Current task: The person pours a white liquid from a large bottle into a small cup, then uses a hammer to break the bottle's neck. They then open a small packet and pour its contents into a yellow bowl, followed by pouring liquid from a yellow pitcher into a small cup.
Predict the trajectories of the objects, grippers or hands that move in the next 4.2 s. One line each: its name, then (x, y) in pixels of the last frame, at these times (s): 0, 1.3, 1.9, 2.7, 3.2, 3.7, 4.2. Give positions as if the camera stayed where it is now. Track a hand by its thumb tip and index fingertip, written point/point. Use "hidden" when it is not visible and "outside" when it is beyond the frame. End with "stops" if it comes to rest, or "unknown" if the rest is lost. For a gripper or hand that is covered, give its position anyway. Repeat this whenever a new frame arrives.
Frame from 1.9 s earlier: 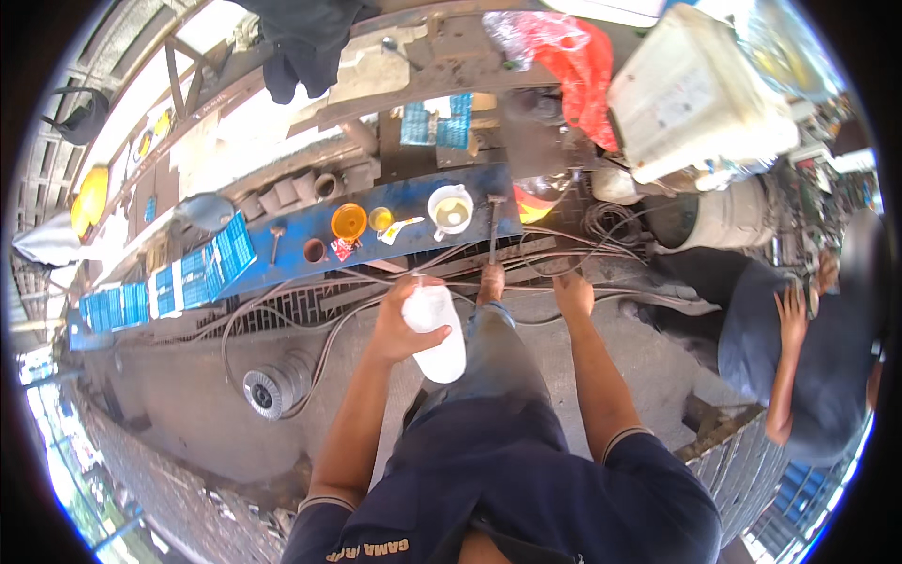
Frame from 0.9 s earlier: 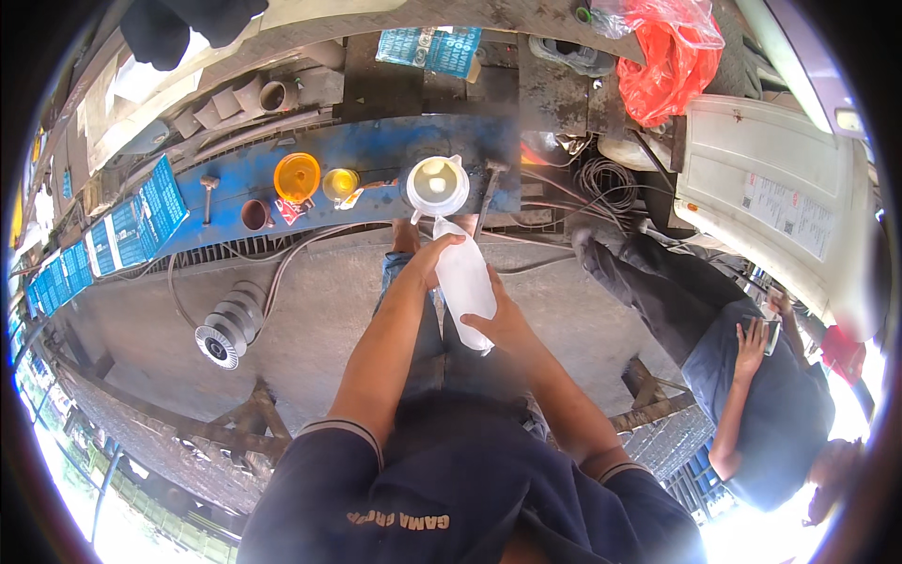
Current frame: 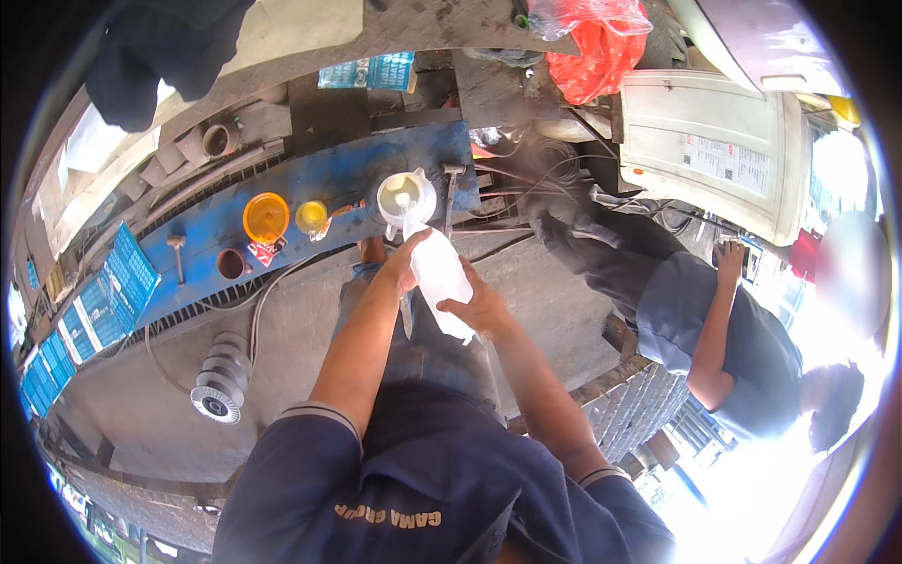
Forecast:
white plastic bag of ice: (443, 283) (425, 276) (415, 272) (425, 275) (422, 272) (423, 272) (438, 280)
left hand: (429, 230)/(439, 235) (411, 222)/(424, 232) (396, 223)/(417, 229) (409, 223)/(423, 224) (410, 219)/(422, 225) (412, 224)/(421, 228) (432, 231)/(418, 229)
right hand: (441, 308)/(465, 255) (415, 283)/(436, 276) (402, 280)/(428, 266) (405, 278)/(441, 263) (411, 279)/(428, 272) (416, 283)/(435, 277) (428, 284)/(443, 279)

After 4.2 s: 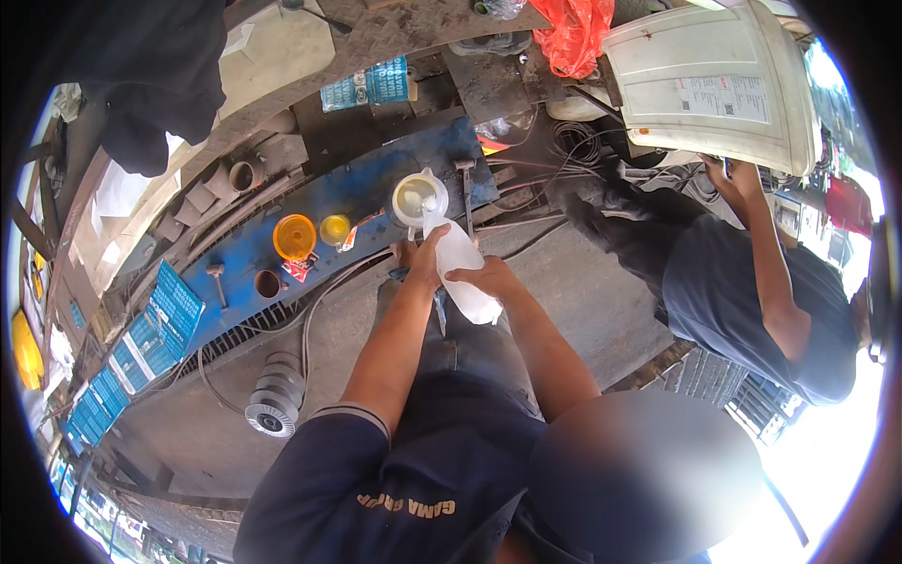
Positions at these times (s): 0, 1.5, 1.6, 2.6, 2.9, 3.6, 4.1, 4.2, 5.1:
white plastic bag of ice: (462, 272) (585, 381) (552, 413) (443, 468) (455, 473) (456, 366) (448, 353) (438, 357) (378, 449)
black-handled scissors: hidden hidden hidden hidden hidden hidden hidden outside (461, 368)
left hand: (447, 225)/(437, 226) (588, 442)/(562, 320) (545, 462)/(536, 358) (459, 462)/(416, 427) (462, 478)/(437, 423) (469, 375)/(446, 333) (466, 363)/(430, 327) (457, 364)/(418, 326) (391, 468)/(370, 408)
right hand: (451, 277)/(469, 271) (591, 420)/(568, 329) (566, 449)/(538, 367) (474, 471)/(473, 458) (470, 474)/(467, 464) (483, 190)/(490, 187) (474, 9)/(492, 7) (472, 12)/outside (486, 412)/(483, 366)

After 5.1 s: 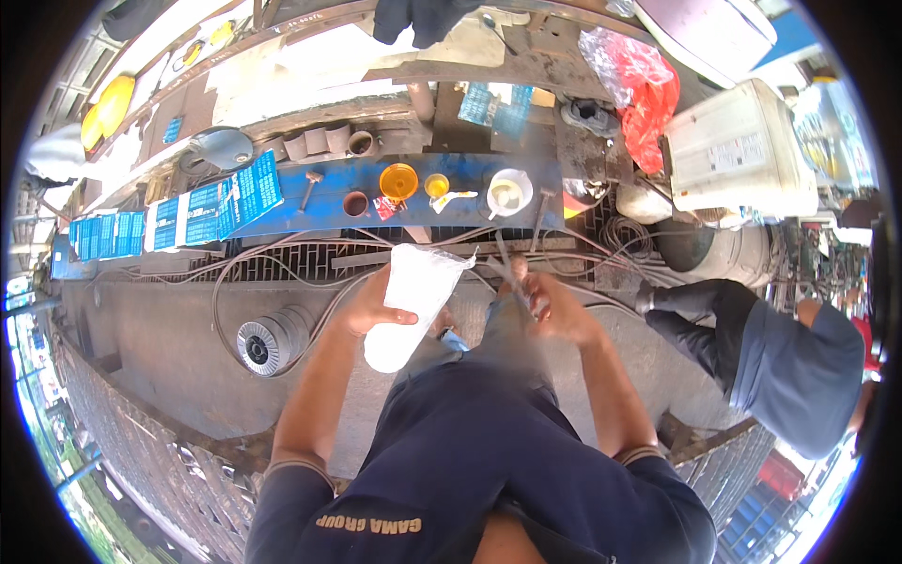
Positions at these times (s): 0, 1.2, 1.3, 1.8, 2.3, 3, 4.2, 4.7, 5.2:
white plastic bag of ice: (410, 305) (559, 457) (557, 459) (573, 449) (574, 450) (585, 462) (591, 464) (593, 471) (603, 454)
black-handled scissors: (513, 279) (598, 476) (600, 478) (626, 467) (620, 463) (623, 454) (624, 475) (616, 485) (633, 479)
left hand: (416, 321)/(425, 267) (547, 478)/(579, 436) (548, 482)/(574, 442) (574, 470)/(586, 422) (578, 469)/(592, 420) (596, 476)/(606, 428) (584, 485)/(614, 442) (583, 491)/(610, 456) (591, 478)/(614, 443)
right hand: (519, 330)/(528, 294) (596, 496)/(606, 485) (602, 498)/(611, 487) (624, 491)/(638, 479) (613, 486)/(632, 471) (609, 477)/(630, 456) (622, 481)/(623, 476) (618, 491)/(610, 487) (652, 483)/(641, 483)

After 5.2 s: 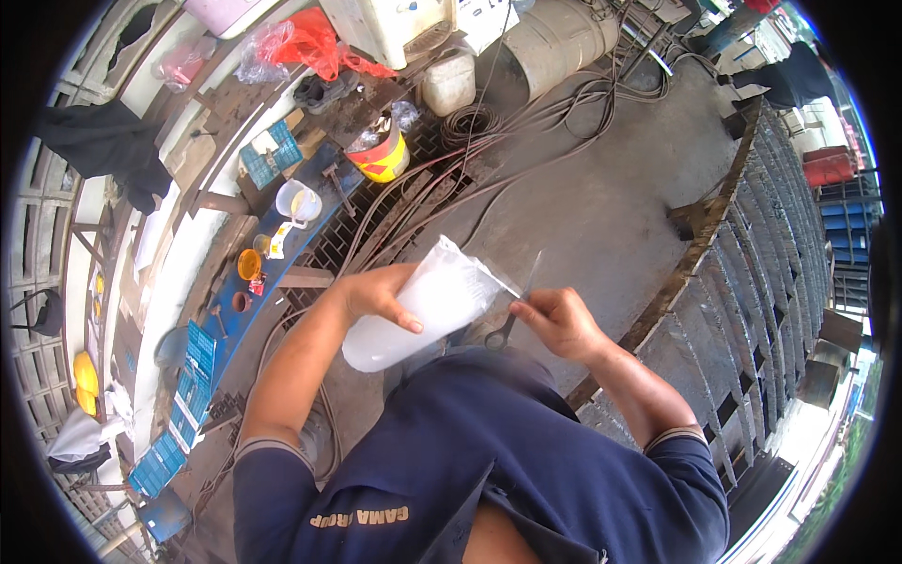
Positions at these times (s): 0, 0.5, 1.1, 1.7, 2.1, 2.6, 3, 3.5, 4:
white plastic bag of ice: (420, 306) (385, 284) (305, 283) (250, 309) (251, 290) (246, 296) (268, 264) (303, 244) (319, 220)
black-handled scissors: (514, 300) (485, 300) (357, 270) (408, 225) (289, 272) (403, 81) (302, 118) hidden hidden
left hand: (410, 340)/(450, 284) (377, 304)/(411, 259) (305, 307)/(345, 263) (248, 328)/(279, 294) (240, 314)/(275, 269) (246, 306)/(264, 265) (274, 271)/(265, 247) (307, 246)/(301, 239) (317, 216)/(313, 216)
right hand: (547, 283)/(549, 295) (486, 301)/(501, 314) (352, 265)/(379, 278) (401, 171)/(408, 206) (279, 275)/(303, 281) (393, 86)/(400, 107) (291, 133)/(306, 131) (252, 80)/(254, 66) (334, 213)/(332, 201)

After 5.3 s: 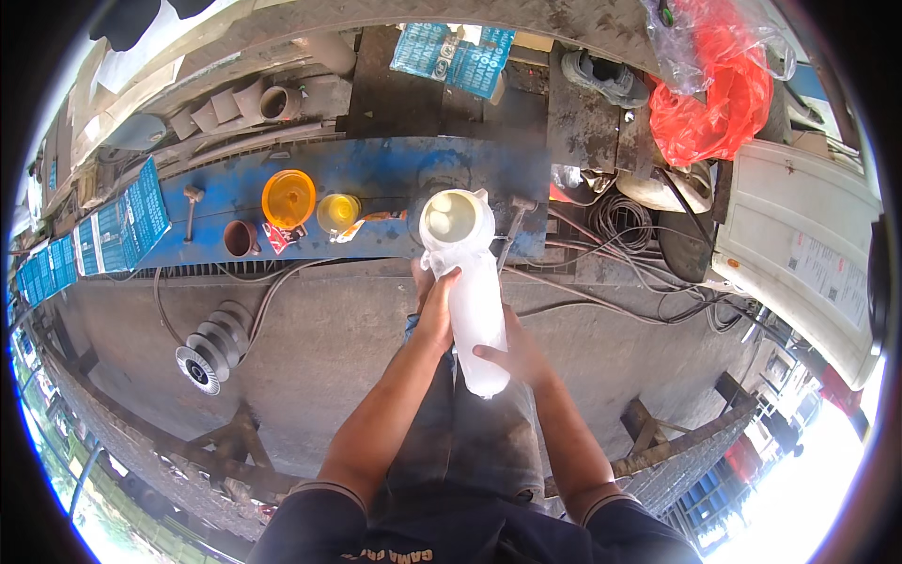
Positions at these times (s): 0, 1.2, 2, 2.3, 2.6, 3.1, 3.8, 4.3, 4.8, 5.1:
white plastic bag of ice: (475, 319) (476, 311) (419, 325) (422, 338) (454, 346) (580, 324) (759, 376) (759, 446) (725, 434) (618, 415)
large metal hammer: (514, 224) (514, 224) (514, 224) (510, 224) (522, 224) (693, 418) (750, 521) outside (720, 472) (697, 517)
left hand: (449, 272)/(459, 263) (451, 263)/(477, 256) (404, 369)/(422, 283) (397, 372)/(413, 308) (431, 362)/(447, 320) (576, 322)/(579, 286) (793, 368)/(779, 322) (787, 448)/(783, 402) (748, 446)/(749, 383) (602, 432)/(631, 362)
right hand: (472, 352)/(490, 306) (480, 363)/(498, 310) (475, 349)/(478, 286) (498, 244)/(513, 247) (517, 246)/(530, 248) (655, 390)/(650, 385) (735, 538)/(730, 513) outside/(719, 553) (697, 513)/(697, 492) (679, 531)/(675, 496)

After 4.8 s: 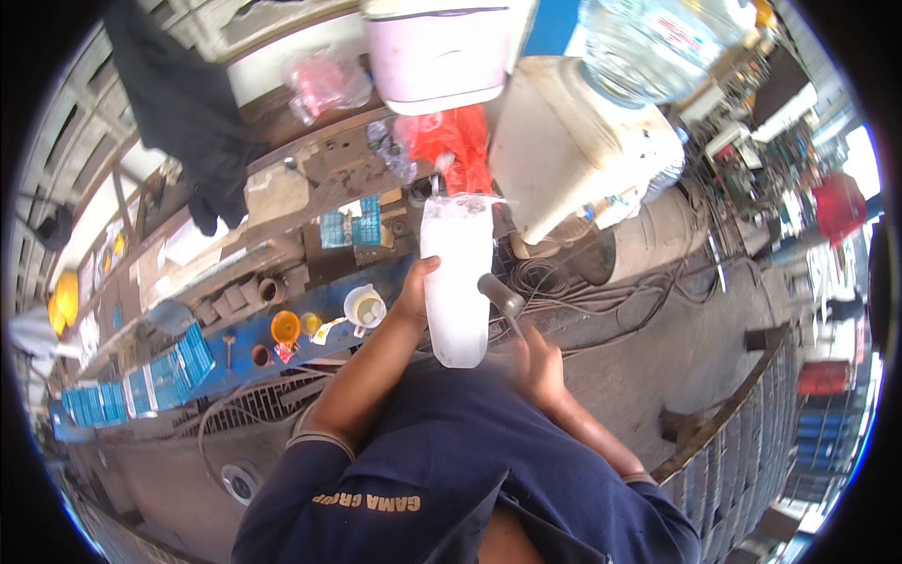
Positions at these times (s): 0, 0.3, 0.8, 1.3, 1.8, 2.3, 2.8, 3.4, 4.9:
white plastic bag of ice: (457, 281) (416, 321) (379, 346) (371, 340) (373, 339) (369, 339) (372, 337) (372, 336) (373, 345)
large metal hammer: (509, 310) (525, 351) (423, 335) (390, 318) (393, 316) (429, 296) (378, 315) (398, 289) (373, 311)
left hand: (436, 264)/(464, 254) (394, 321)/(416, 297) (361, 330)/(383, 322) (355, 321)/(377, 314) (352, 319)/(378, 313) (351, 318)/(377, 313) (350, 317)/(375, 313) (352, 318)/(376, 312) (360, 326)/(377, 326)
right hand: (514, 345)/(519, 341) (502, 363)/(504, 354) (412, 344)/(421, 351) (401, 336)/(413, 343) (404, 332)/(413, 342) (409, 325)/(411, 333) (396, 328)/(409, 337) (400, 308)/(409, 327) (389, 323)/(400, 331)

